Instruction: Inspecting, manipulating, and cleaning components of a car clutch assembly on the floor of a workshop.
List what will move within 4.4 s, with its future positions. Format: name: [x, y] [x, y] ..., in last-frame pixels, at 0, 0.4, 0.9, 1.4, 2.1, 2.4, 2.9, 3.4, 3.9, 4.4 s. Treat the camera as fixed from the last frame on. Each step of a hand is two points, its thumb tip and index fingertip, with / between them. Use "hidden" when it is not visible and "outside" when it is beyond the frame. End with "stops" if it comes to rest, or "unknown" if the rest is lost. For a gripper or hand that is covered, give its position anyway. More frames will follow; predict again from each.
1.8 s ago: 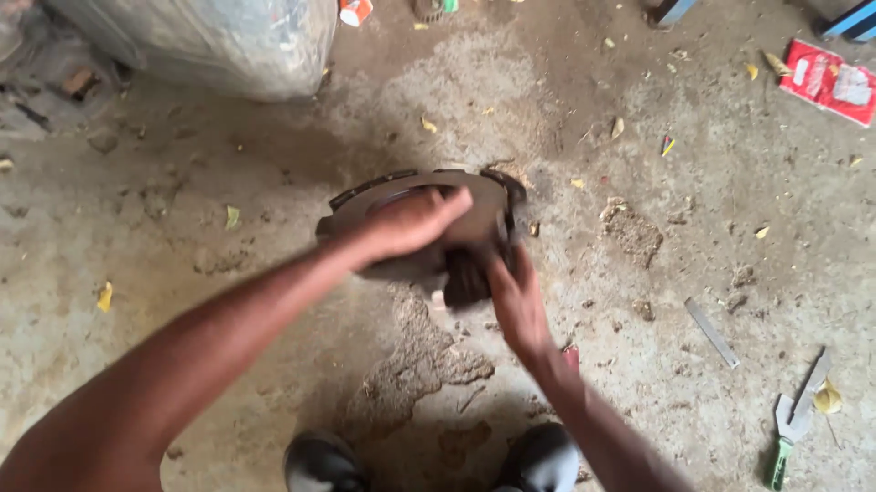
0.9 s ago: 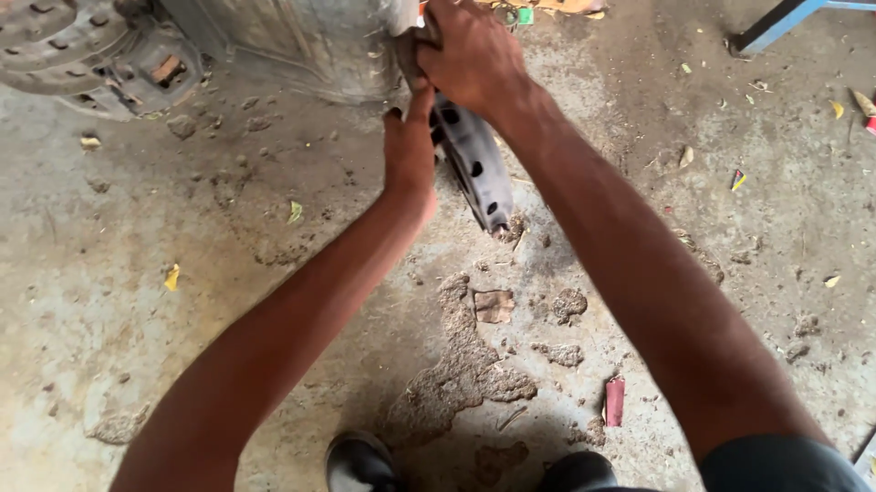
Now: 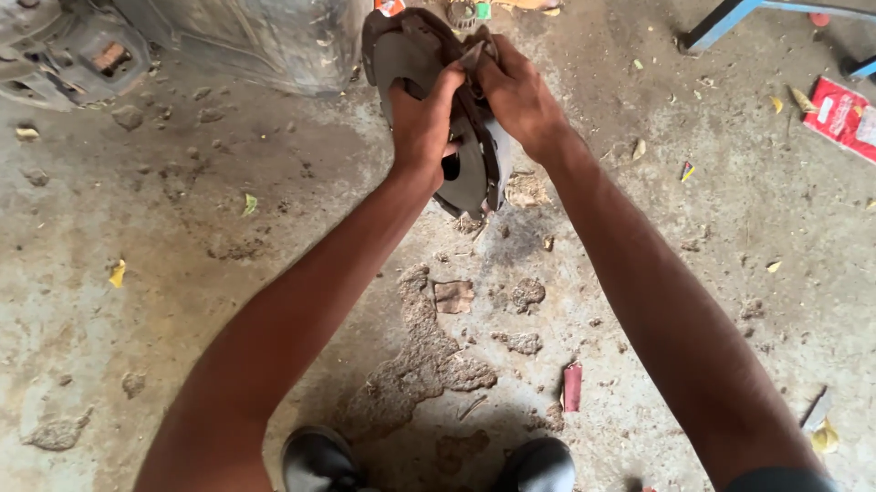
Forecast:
round metal clutch pressure plate: [438, 116] [393, 150] [403, 225] [442, 265] stops
dark greasy rag: [476, 57] [415, 107] [394, 173] [502, 186] [505, 192] [489, 200] [475, 218] [472, 235] [486, 255] [521, 197]
left hand: [461, 66]/[421, 74] [384, 147]/[372, 141] [398, 281]/[384, 247] [446, 360]/[440, 358] [448, 250]/[435, 242] [440, 241]/[431, 231] [443, 228]/[445, 225] [462, 246]/[467, 238] [416, 205]/[466, 219] [345, 226]/[445, 197]
right hand: [485, 55]/[473, 58] [423, 99]/[398, 110] [383, 182]/[386, 177] [494, 171]/[498, 165] [495, 178]/[496, 180] [483, 180]/[481, 181] [495, 188]/[478, 192] [467, 237]/[459, 221] [541, 229]/[521, 205] [537, 215]/[525, 162]

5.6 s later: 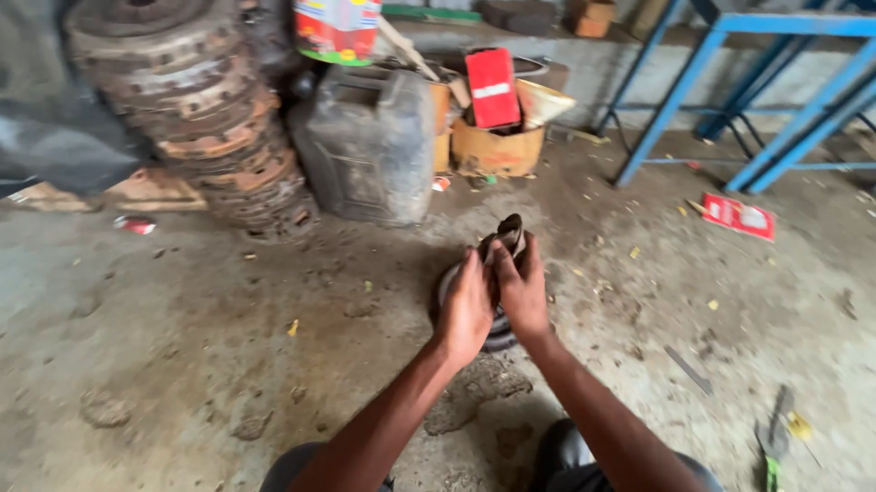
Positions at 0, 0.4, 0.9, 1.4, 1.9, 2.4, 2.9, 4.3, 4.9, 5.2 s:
dark greasy rag: [505, 246] [539, 245] [551, 244] [508, 256] [509, 250] [510, 248] [519, 247] [494, 237] [534, 239] [517, 266]
left hand: [469, 251]/[502, 240] [462, 245]/[517, 232] [530, 277]/[543, 259] [501, 258]/[495, 252] [508, 275]/[498, 265] [499, 273]/[487, 248] [527, 257]/[509, 240] [488, 236]/[478, 229] [523, 239]/[520, 240] [534, 245]/[530, 251]
right hand: [497, 247]/[519, 233] [567, 231]/[541, 220] [570, 228]/[558, 217] [529, 253]/[509, 245] [528, 242]/[507, 238] [527, 253]/[523, 255] [571, 236]/[521, 235] [527, 271]/[511, 257] [544, 264]/[577, 211] [538, 303]/[533, 246]

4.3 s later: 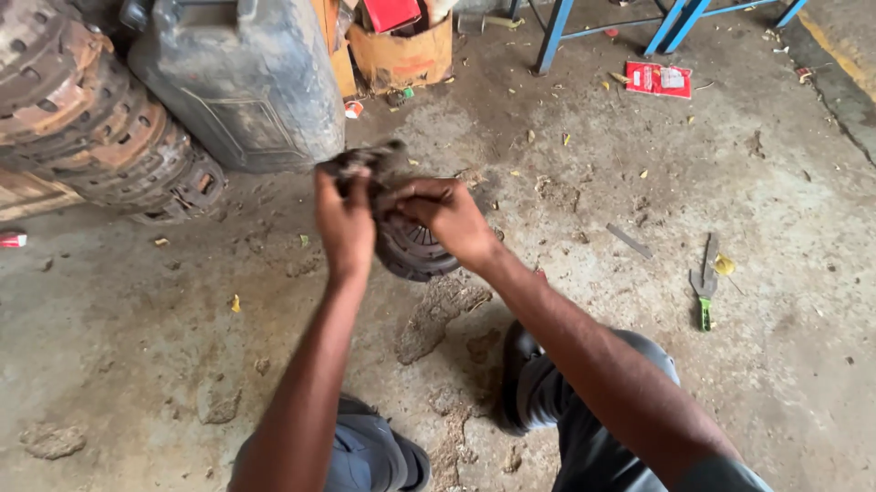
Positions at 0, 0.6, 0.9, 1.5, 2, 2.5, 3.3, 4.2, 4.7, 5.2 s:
dark greasy rag: [367, 171] [410, 164] [399, 197] [383, 184] [379, 173] [381, 181] [379, 170] [377, 171] [382, 174] [386, 175]
left hand: [361, 171]/[351, 166] [396, 166]/[398, 168] [409, 170]/[411, 178] [399, 174]/[393, 182] [395, 164]/[407, 186] [393, 173]/[403, 193] [398, 165]/[410, 178] [393, 167]/[403, 173] [411, 179]/[419, 191] [408, 182]/[425, 185]
right hand: [408, 200]/[388, 189] [423, 189]/[443, 122] [432, 232]/[411, 171] [426, 258]/[395, 251] [425, 250]/[407, 155] [421, 245]/[402, 138] [418, 222]/[421, 137] [422, 240]/[384, 228] [430, 230]/[413, 144] [424, 225]/[419, 145]

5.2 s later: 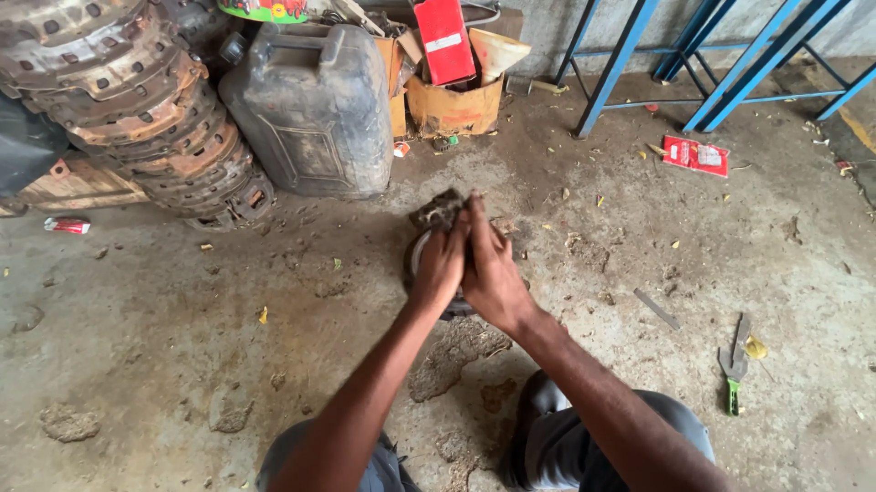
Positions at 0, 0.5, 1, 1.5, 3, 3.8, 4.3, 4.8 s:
dark greasy rag: [439, 213] [437, 206] [424, 198] [413, 202] [425, 210] [482, 230] [484, 220] [484, 222]
left hand: [460, 222]/[473, 226] [436, 192]/[455, 223] [429, 194]/[438, 202] [418, 186]/[443, 205] [425, 194]/[431, 201] [479, 223]/[487, 234] [471, 215]/[477, 209] [412, 187]/[404, 145]
right hand: [472, 263]/[480, 190] [518, 223]/[510, 175] [486, 242]/[486, 182] [485, 260]/[451, 202] [552, 195]/[517, 172] [496, 236]/[496, 226] [489, 229]/[495, 220] [548, 181]/[566, 152]

